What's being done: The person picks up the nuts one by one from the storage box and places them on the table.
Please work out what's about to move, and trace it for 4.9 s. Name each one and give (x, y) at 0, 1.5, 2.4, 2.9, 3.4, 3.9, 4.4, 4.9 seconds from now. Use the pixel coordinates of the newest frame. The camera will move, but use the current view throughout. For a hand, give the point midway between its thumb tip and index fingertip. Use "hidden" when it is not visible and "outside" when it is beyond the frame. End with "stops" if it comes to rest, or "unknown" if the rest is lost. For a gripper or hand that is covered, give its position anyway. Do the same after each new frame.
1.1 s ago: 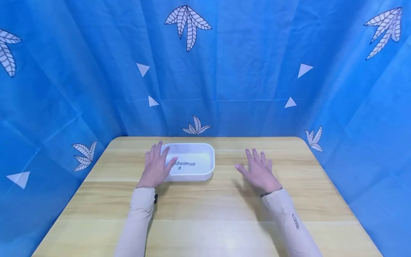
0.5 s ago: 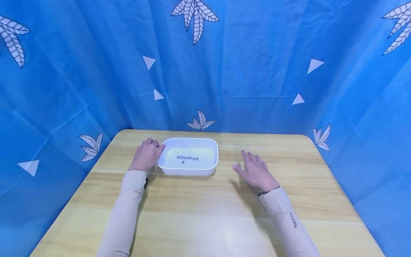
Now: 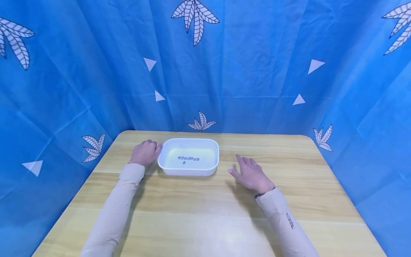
right hand: (231, 162) (230, 161) (218, 151) (205, 150) (200, 154) (198, 156) unknown

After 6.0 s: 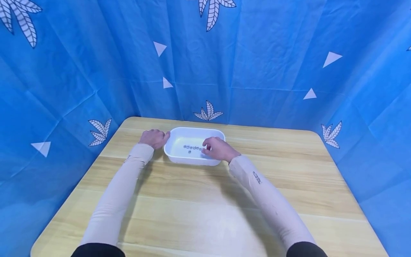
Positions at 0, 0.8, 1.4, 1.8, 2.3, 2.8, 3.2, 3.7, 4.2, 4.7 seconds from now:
right hand: (199, 150) (199, 149) (197, 148) (196, 145) (193, 137) (190, 134) (187, 130) (185, 132) (183, 136) (184, 142)

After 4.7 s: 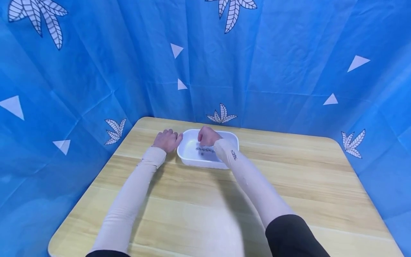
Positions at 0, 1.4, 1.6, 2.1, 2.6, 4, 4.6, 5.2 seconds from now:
small metal hex nut: (200, 149) hidden hidden (197, 136) (197, 134) (201, 132) (205, 132) (210, 133)
right hand: (197, 144) (195, 148) (196, 146) (194, 137) (194, 134) (196, 132) (201, 131) (206, 132)

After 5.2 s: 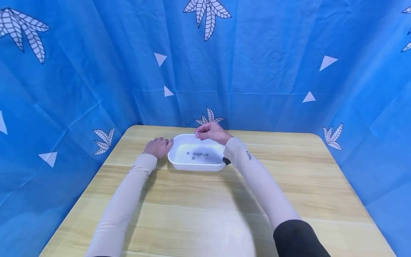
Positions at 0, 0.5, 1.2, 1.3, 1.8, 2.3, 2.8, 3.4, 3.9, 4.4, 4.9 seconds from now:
small metal hex nut: (196, 136) (203, 135) (217, 136) (221, 136) (236, 139) (241, 147) (242, 153) (241, 157) stops
right hand: (193, 135) (199, 135) (213, 135) (217, 135) (232, 138) (237, 146) (240, 154) (239, 159) stops

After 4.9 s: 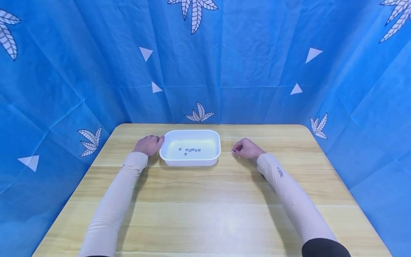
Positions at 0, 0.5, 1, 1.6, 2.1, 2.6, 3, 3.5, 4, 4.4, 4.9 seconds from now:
right hand: (230, 155) (234, 147) (233, 136) (222, 133) (213, 131) (203, 128) (197, 129) (190, 135) (185, 142) (187, 145) (187, 149)

